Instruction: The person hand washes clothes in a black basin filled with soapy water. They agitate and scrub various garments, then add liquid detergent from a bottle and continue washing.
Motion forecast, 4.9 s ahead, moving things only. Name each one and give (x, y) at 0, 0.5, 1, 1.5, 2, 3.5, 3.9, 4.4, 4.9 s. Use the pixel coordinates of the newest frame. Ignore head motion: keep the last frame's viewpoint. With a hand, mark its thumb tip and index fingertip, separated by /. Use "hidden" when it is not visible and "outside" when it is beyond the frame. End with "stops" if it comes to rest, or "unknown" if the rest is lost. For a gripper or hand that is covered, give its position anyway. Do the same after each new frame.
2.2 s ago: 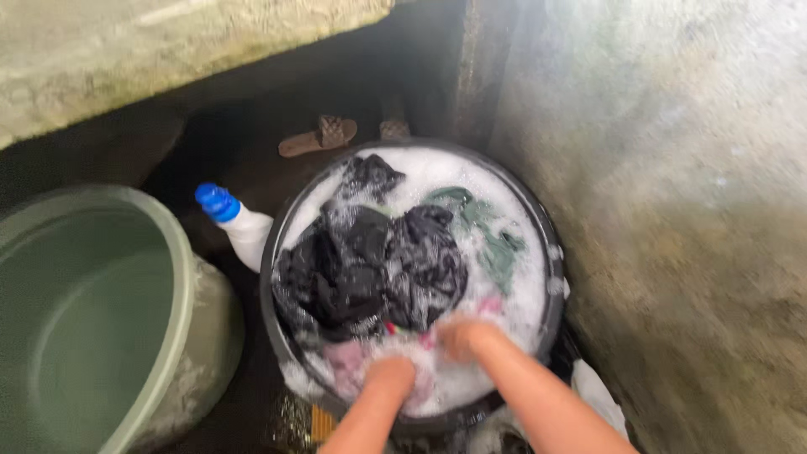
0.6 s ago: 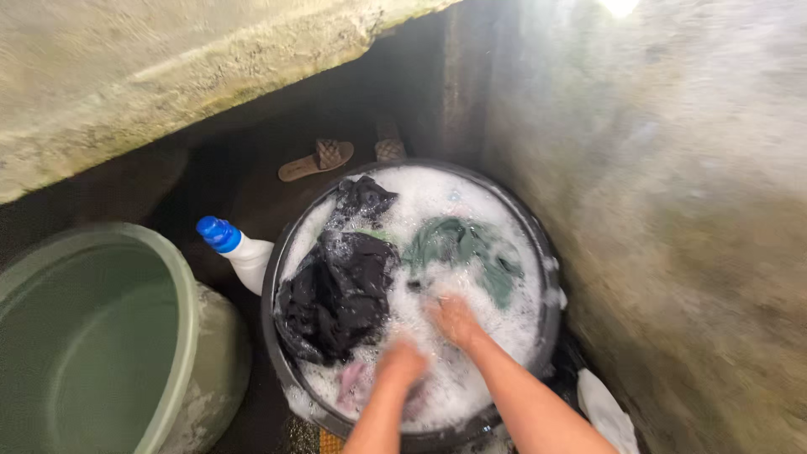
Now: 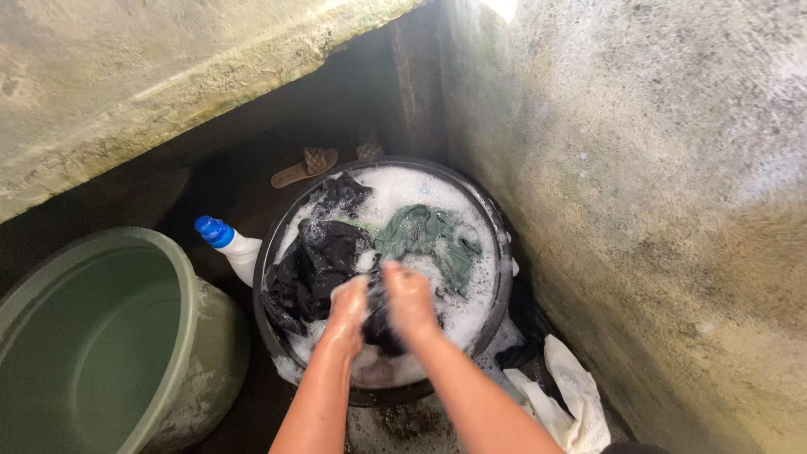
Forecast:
black garment: (382, 315) (372, 335) (407, 335) (410, 297) (408, 295) (427, 249) stops
black garment: (315, 271) (315, 271) (315, 271) (315, 271) (315, 271) (359, 287) (360, 296) (351, 298) (380, 330)
light green garment: (352, 224) (352, 224) (352, 224) (352, 224) (352, 224) (352, 224) (352, 224) (321, 246) (365, 278)
left hand: (364, 274)/(371, 285) (342, 249)/(365, 261) (374, 244)/(384, 257) (350, 194)/(372, 198) (313, 222)/(315, 231) (376, 346)/(372, 347) (395, 349)/(393, 356) (358, 318)/(360, 325) (341, 235)/(332, 224)
right hand: (388, 260)/(388, 292) (357, 288)/(355, 268) (394, 255)/(384, 244) (433, 242)/(428, 251) (435, 311)/(440, 308) (406, 303)/(399, 266) (348, 258)/(350, 228) (384, 334)/(377, 306) (434, 382)/(434, 371)

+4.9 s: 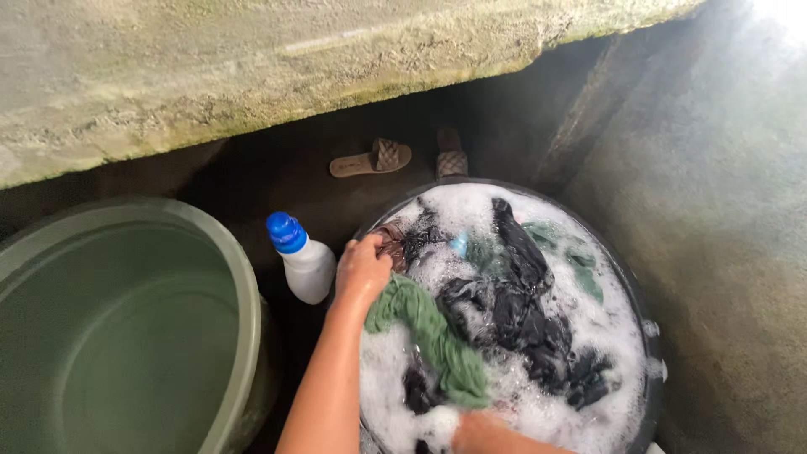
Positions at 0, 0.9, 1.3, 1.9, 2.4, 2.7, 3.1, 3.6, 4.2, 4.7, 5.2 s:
black garment: (526, 313) (516, 307) (483, 297) (486, 314) (619, 290) (590, 336) (492, 355) (474, 328) (485, 342) (495, 361) (506, 357)
light green garment: (431, 334) (394, 390) (435, 408) stops
brown garment: (390, 243) (440, 334) stops
left hand: (389, 255)/(376, 236) (447, 437)/(445, 410) (471, 436)/(461, 405) (475, 393)/(450, 347) (505, 318)/(488, 284) (428, 245)/(426, 232) (419, 283)/(402, 263) (464, 379)/(438, 328) (445, 348)/(455, 330) (422, 389)/(428, 376) (460, 405)/(467, 376)
right hand: outside/(465, 442) (473, 355)/(484, 316) (468, 336)/(478, 315) (482, 348)/(484, 332) (758, 247)/(783, 246) (751, 261)/(798, 238) (553, 305)/(561, 289) (472, 363)/(482, 313) (493, 323)/(484, 307) (538, 386)/(520, 366) (518, 387)/(482, 348)

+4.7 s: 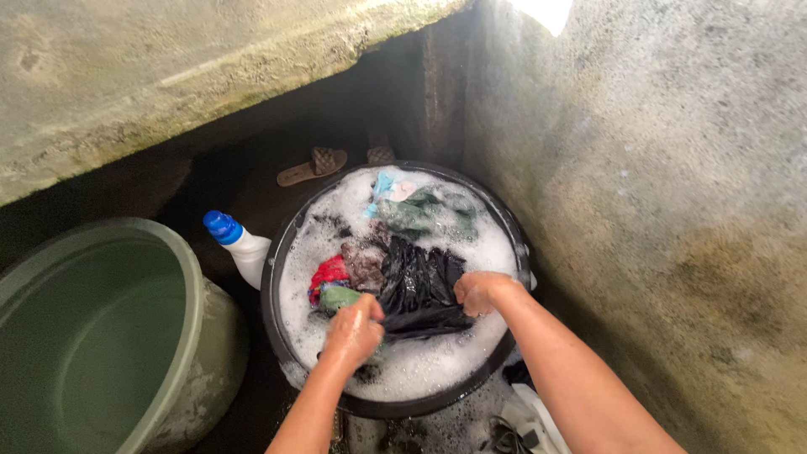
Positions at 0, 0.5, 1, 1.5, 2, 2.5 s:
black garment: (422, 293) (424, 283) (430, 278) (433, 250) (424, 206) (440, 285)
left hand: (372, 325)/(376, 316) (403, 333)/(408, 311) (401, 270)/(379, 257) (379, 264)/(382, 254) (289, 140)/(287, 107) (399, 299)/(388, 247)
right hand: (476, 315)/(464, 305) (451, 314)/(421, 291) (440, 233)/(436, 220) (465, 153)/(475, 151) (516, 160)/(518, 160) (429, 286)/(431, 255)

